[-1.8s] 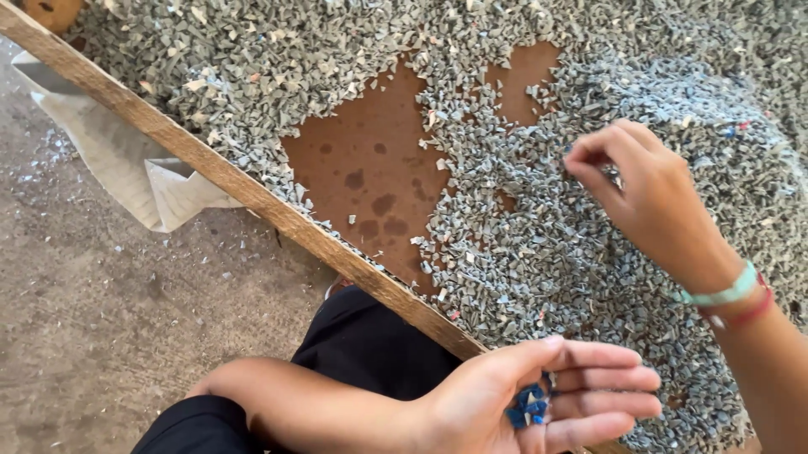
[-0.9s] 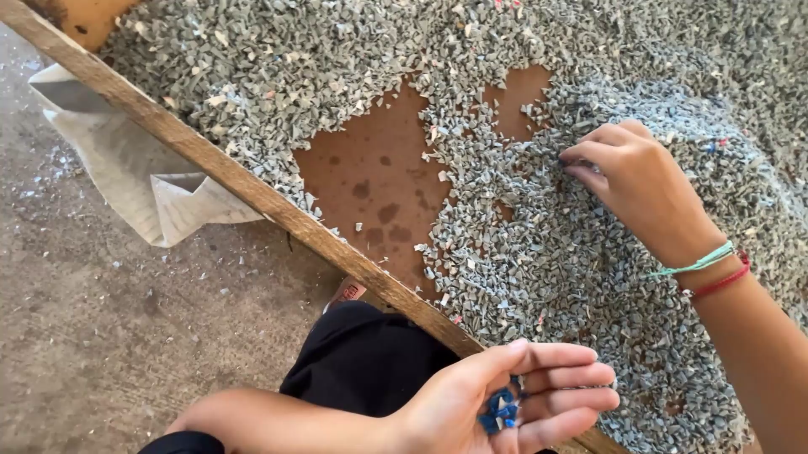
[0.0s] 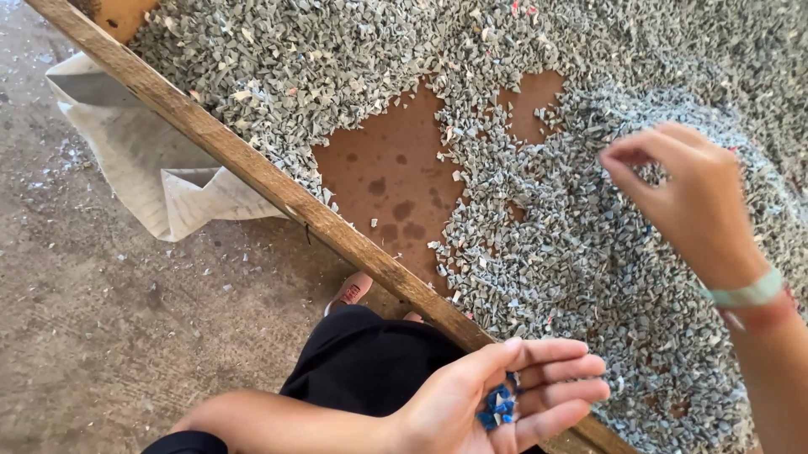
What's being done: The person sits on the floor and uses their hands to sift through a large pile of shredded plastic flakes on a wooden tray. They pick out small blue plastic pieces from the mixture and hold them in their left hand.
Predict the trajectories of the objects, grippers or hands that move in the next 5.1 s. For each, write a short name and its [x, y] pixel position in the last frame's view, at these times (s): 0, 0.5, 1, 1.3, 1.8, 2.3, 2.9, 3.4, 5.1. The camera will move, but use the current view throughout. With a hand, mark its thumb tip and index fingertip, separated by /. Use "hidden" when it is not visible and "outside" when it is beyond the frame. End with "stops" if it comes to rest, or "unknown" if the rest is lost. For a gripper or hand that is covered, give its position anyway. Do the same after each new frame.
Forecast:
handful of blue plastic pieces: [496, 407] [528, 411] [506, 396] [512, 396] [517, 391] [553, 401] [479, 377] [511, 383] [535, 389]
left hand: [524, 339]/[580, 350] [565, 347]/[609, 355] [529, 329]/[588, 339] [538, 329]/[596, 342] [543, 329]/[600, 341] [580, 339]/[632, 352] [508, 317]/[565, 339] [556, 327]/[612, 371] [564, 329]/[609, 332]
right hand: [606, 175]/[611, 166] [604, 376]/[588, 362] [573, 175]/[572, 162] [570, 174]/[569, 160] [569, 171]/[575, 162] [643, 434]/[598, 397] [440, 194]/[473, 114] [545, 233]/[542, 205] [622, 349]/[584, 327]

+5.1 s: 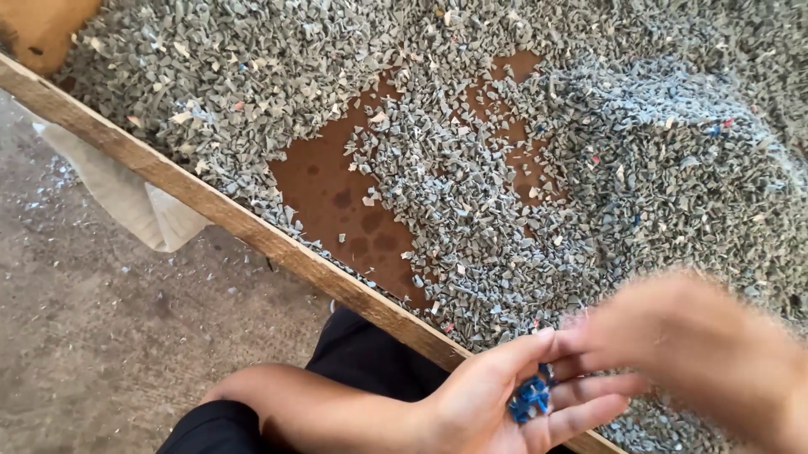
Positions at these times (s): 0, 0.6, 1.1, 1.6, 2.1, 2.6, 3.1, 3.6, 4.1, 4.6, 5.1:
handful of blue plastic pieces: [529, 399] [487, 392] [488, 399] [556, 447] outside outside outside outside outside outside outside
left hand: [557, 335]/[605, 336] [514, 325]/[576, 331] [518, 329]/[579, 338] [601, 389]/[655, 418] [580, 394]/[635, 427] [610, 410]/[664, 448] [680, 439]/outside outside outside outside outside
right hand: [617, 359]/[574, 339] [551, 141]/[546, 124] [572, 132]/[576, 121] outside/[613, 449] [616, 289]/[597, 249] [589, 364]/[587, 269] [741, 379]/[738, 320] [668, 421]/[632, 313] [731, 371]/[731, 275] [714, 326]/[719, 314] [705, 327]/[712, 314]

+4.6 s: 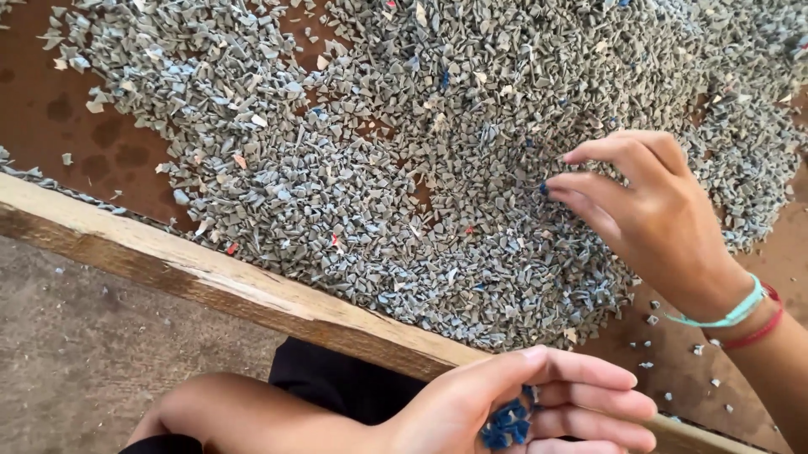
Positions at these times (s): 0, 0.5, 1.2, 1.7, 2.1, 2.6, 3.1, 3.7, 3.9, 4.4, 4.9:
handful of blue plastic pieces: [506, 425] [502, 437] [533, 446] outside outside outside [516, 452] [515, 452] [515, 452] [517, 449] [523, 453]
left hand: [546, 347]/[626, 385] [546, 361]/[622, 400] [574, 377]/[638, 392] [568, 384]/[633, 414] [552, 387]/[619, 417] [559, 387]/[629, 421] [562, 378]/[630, 416] [559, 381]/[626, 414] [559, 378]/[626, 416] [561, 379]/[628, 414] [568, 380]/[633, 418]
right hand: [557, 197]/[559, 181] [552, 201]/[554, 184] [655, 439]/[625, 423] [539, 280]/[520, 206] [543, 267]/[543, 178] [535, 290]/[519, 212] [598, 265]/[624, 170] [576, 235]/[597, 158] [627, 189]/[640, 180] [626, 192]/[623, 176] [624, 193]/[625, 183]

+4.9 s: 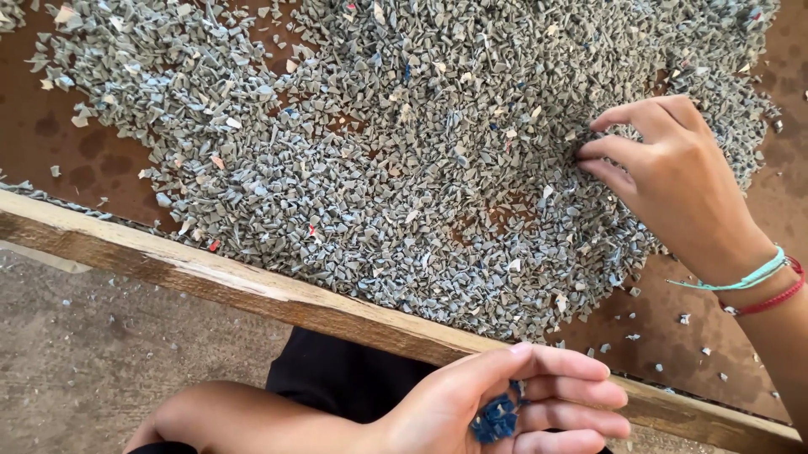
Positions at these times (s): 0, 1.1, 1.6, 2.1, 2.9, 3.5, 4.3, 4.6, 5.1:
handful of blue plastic pieces: [495, 419] outside [502, 448] [500, 452] outside [481, 450] [493, 441] [494, 441] [519, 428]
left hand: [533, 342]/[601, 376] [547, 385]/[609, 416] [537, 372]/[597, 406] [534, 376]/[593, 412] [519, 381]/[574, 412] [510, 374]/[566, 404] [520, 371]/[579, 404] [524, 370]/[580, 403] [549, 355]/[593, 369]
right hand: [587, 167]/[587, 157] [589, 160]/[609, 152] [587, 160]/[594, 155] [578, 168]/[593, 155] [600, 156]/[604, 150] [627, 172]/[618, 172] [590, 255]/[592, 240] [607, 244]/[608, 234] [578, 424]/[580, 396]

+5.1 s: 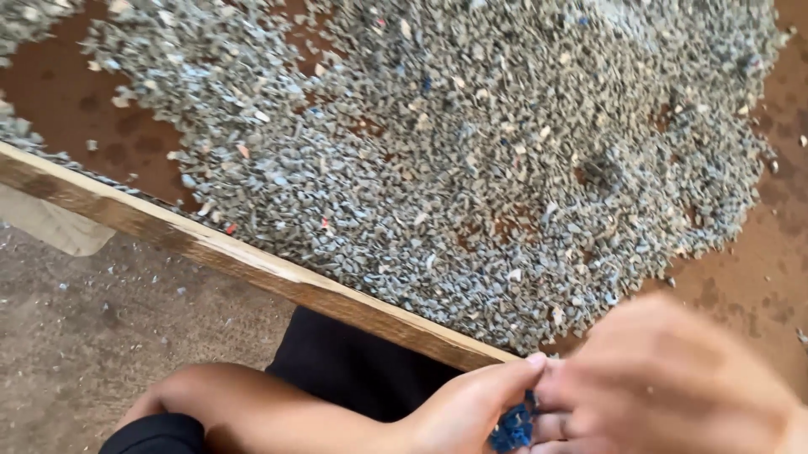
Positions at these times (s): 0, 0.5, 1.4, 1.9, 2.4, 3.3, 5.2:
handful of blue plastic pieces: [511, 428] [426, 378] [397, 321] [338, 297] [356, 307] [389, 342] [384, 322]
left hand: [545, 358]/[587, 374] [466, 301]/[520, 328] [440, 259]/[481, 268] [393, 229]/[436, 257] [410, 245]/[454, 276] [438, 292]/[493, 322] [427, 250]/[485, 278]
right hand: [570, 424]/[574, 397] [506, 144]/[510, 128] [479, 312]/[458, 298] [382, 213]/[385, 133] [431, 265]/[397, 198] [355, 259]/[350, 168] [499, 209]/[462, 178]

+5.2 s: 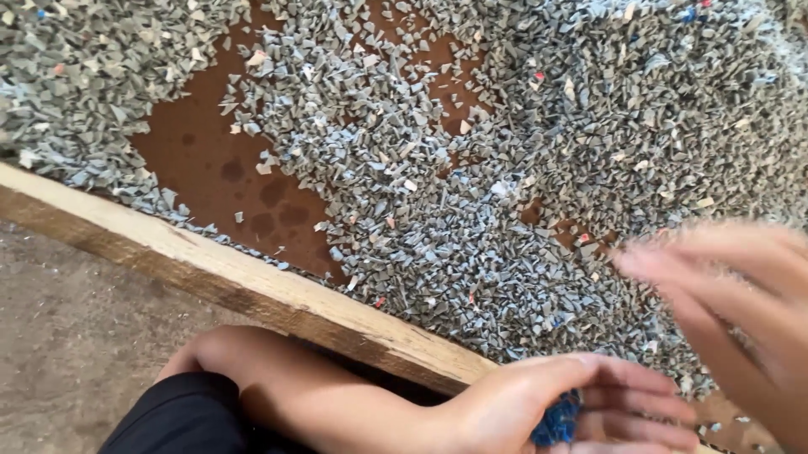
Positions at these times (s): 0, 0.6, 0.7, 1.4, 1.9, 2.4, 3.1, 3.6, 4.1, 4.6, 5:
handful of blue plastic pieces: [557, 420] [549, 428] [550, 428] [558, 440] [560, 442] [563, 441] [569, 423] [583, 427] [581, 419] [578, 425] [581, 428]
left hand: [606, 354]/[669, 389] [600, 370]/[666, 409] [603, 370]/[667, 411] [613, 385]/[665, 424] [616, 383]/[669, 425] [618, 383]/[671, 426] [624, 371]/[669, 394] [637, 374]/[682, 403] [626, 359]/[672, 392] [627, 369]/[670, 408] [634, 371]/[672, 416]
right hand: [675, 307]/[632, 268] [522, 231]/[519, 202] [519, 231]/[517, 205] [529, 227]/[524, 207] [514, 230]/[514, 215] [553, 199]/[552, 196] [679, 243]/[680, 261] [743, 284]/[779, 320] [631, 289]/[620, 262] outside [633, 298]/[633, 271]

